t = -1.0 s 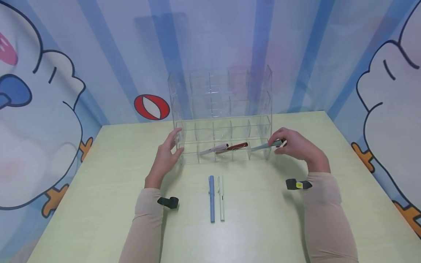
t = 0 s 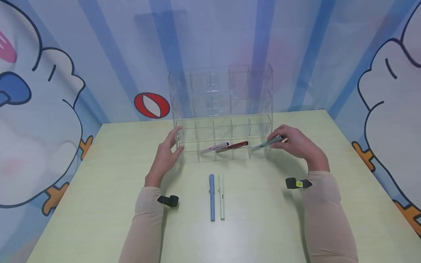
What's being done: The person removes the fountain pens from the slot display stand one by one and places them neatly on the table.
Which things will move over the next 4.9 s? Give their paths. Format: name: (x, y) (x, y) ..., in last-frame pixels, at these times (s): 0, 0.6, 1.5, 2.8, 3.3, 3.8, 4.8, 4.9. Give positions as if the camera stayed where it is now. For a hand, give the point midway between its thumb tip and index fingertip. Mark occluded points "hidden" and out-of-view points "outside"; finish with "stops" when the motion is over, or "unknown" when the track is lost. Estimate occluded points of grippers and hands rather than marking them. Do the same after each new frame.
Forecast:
gray-blue fountain pen: (267, 143) (267, 138) (265, 129) (263, 124) (257, 125) (252, 130) (240, 146) (240, 148)
right hand: (265, 143) (265, 138) (267, 119) (268, 112) (262, 112) (256, 114) (239, 128) (238, 129)

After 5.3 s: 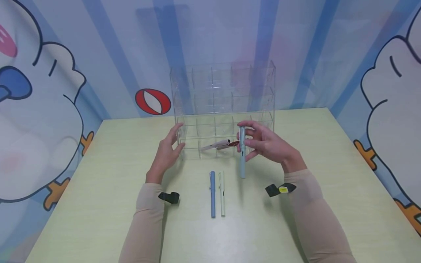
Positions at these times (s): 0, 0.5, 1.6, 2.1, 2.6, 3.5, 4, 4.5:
gray-blue fountain pen: (243, 153) (242, 169) (240, 190) (237, 191) (235, 192) (233, 191) (230, 191) (229, 192)
right hand: (238, 134) (235, 151) (231, 170) (229, 172) (228, 174) stops

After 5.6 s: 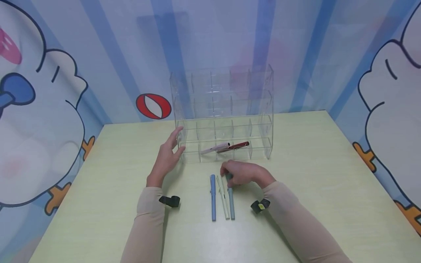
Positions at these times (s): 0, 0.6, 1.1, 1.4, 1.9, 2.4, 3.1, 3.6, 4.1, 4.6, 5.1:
right hand: (223, 177) (223, 176) (224, 176) (223, 170) (224, 166) (226, 161) (234, 146) (241, 137) (243, 138) (238, 143) (236, 146)

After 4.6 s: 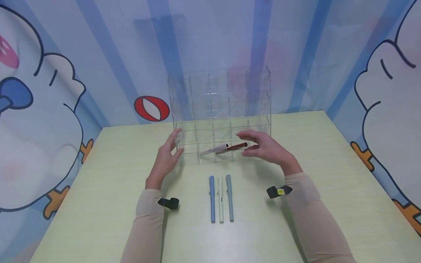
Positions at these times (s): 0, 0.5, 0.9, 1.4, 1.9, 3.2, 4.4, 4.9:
dark red fountain pen: (232, 148) (232, 148) (232, 148) (232, 148) (232, 146) (250, 129) (251, 143) (251, 156)
right hand: (237, 144) (234, 147) (233, 147) (232, 146) (235, 137) (256, 118) (251, 127) (246, 139)

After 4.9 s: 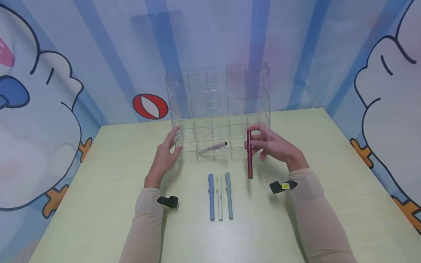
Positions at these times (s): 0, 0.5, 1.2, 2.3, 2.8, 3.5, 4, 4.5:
dark red fountain pen: (250, 154) (248, 168) (245, 180) (242, 193) (241, 195) stops
right hand: (245, 137) (241, 148) (236, 161) (235, 173) stops

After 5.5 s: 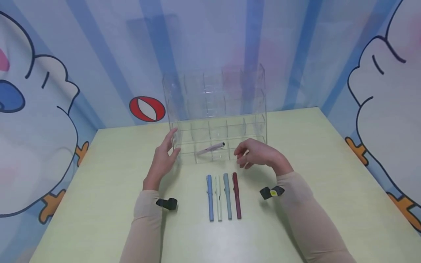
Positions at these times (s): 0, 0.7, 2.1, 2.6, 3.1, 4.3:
right hand: (234, 157) (229, 142) (218, 143) (217, 145) (216, 146) (220, 139)

